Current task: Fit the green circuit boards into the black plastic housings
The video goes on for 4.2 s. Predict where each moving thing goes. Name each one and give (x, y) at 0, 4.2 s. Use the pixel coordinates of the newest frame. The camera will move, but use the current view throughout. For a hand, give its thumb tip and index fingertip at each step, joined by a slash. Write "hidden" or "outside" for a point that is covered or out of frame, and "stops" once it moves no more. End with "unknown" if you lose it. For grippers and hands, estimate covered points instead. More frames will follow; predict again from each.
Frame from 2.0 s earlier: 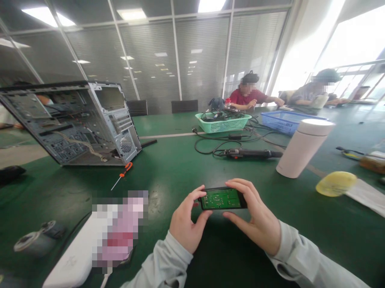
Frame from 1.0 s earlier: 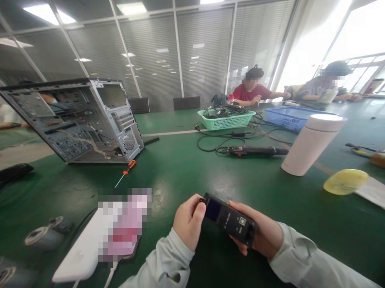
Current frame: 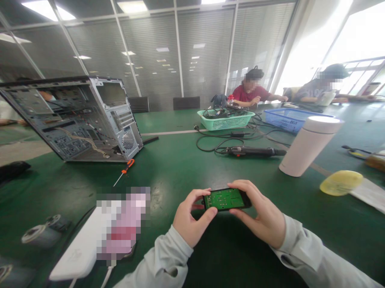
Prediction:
green circuit board with display: (224, 199) (203, 192)
black plastic housing: (227, 200) (341, 215)
left hand: (213, 208)/(211, 196) (204, 193)/(203, 191)

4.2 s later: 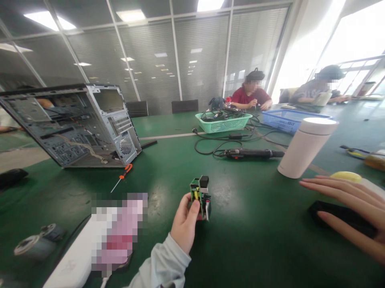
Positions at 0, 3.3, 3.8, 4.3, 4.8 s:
green circuit board with display: (200, 197) (323, 207) (286, 206) (251, 206) (218, 205)
black plastic housing: (340, 220) (329, 216) (213, 214) (221, 212) (220, 207)
left hand: (201, 199)/(200, 196) (194, 207)/(200, 200) (194, 202)/(193, 191) (190, 203)/(198, 192) (200, 212)/(203, 200)

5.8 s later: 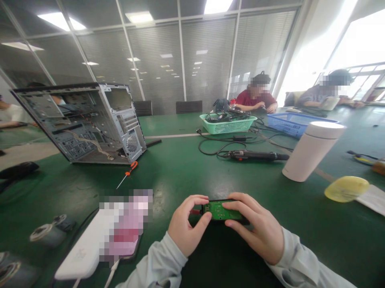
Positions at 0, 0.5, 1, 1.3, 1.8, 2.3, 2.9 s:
green circuit board with display: (223, 210) (223, 210) (223, 209) (223, 208) (227, 211) (220, 221) (196, 199)
black plastic housing: (225, 212) (230, 203) (233, 203) (225, 211) (232, 213) (241, 223) (235, 215)
left hand: (207, 213)/(209, 204) (202, 207)/(203, 193) (202, 207)/(205, 197) (207, 212)/(209, 199) (213, 215)/(212, 211) (224, 235)/(219, 214) (190, 192)/(207, 203)
right hand: (228, 219)/(223, 208) (233, 197)/(226, 202) (234, 199)/(223, 206) (227, 217)/(226, 208) (231, 219)/(228, 202) (229, 228)/(220, 206) (233, 210)/(229, 194)

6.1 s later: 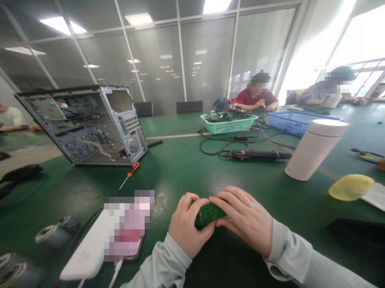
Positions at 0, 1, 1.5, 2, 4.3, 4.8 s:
green circuit board with display: (212, 214) (214, 209) (215, 208) (223, 212) hidden hidden
left hand: (209, 219)/(210, 204) (209, 218)/(208, 202) (208, 216)/(207, 197) (193, 200)/(197, 192) (198, 201)/(201, 199) (198, 202)/(200, 200)
right hand: (216, 222)/(210, 198) (222, 221)/(218, 199) (223, 217)/(221, 200) (223, 196)/(222, 216) unknown

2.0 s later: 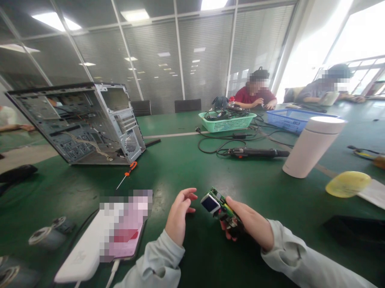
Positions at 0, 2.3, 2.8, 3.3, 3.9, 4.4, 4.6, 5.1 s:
green circuit board with display: (221, 211) hidden hidden (319, 207) (216, 197) (222, 196) (222, 198) (223, 202)
black plastic housing: (356, 233) (356, 233) (356, 233) (321, 211) (215, 201) (221, 204) stops
left hand: (190, 199)/(195, 191) (196, 200)/(199, 199) (195, 201)/(198, 199) (197, 202)/(199, 200) (196, 208)/(203, 196) (197, 205)/(204, 195) (195, 203)/(201, 195) (192, 197)/(196, 186)

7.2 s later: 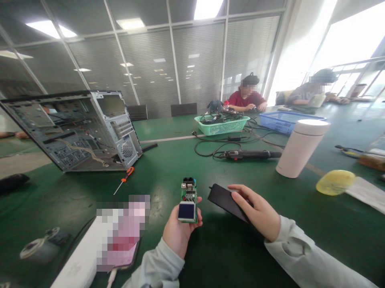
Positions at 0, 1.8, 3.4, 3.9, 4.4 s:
green circuit board with display: (188, 200) (198, 204) (363, 208) (349, 215) (320, 204)
black plastic housing: (230, 202) (342, 224) (342, 224) (342, 223) (322, 209)
left hand: (185, 199)/(200, 200) (195, 198)/(194, 199) (203, 214)/(202, 200) (202, 215)/(204, 202) (202, 216)/(207, 205)
right hand: (229, 192)/(227, 190) (321, 224)/(311, 187) (373, 211)/(352, 196) (352, 222)/(337, 204) (328, 221)/(318, 199)

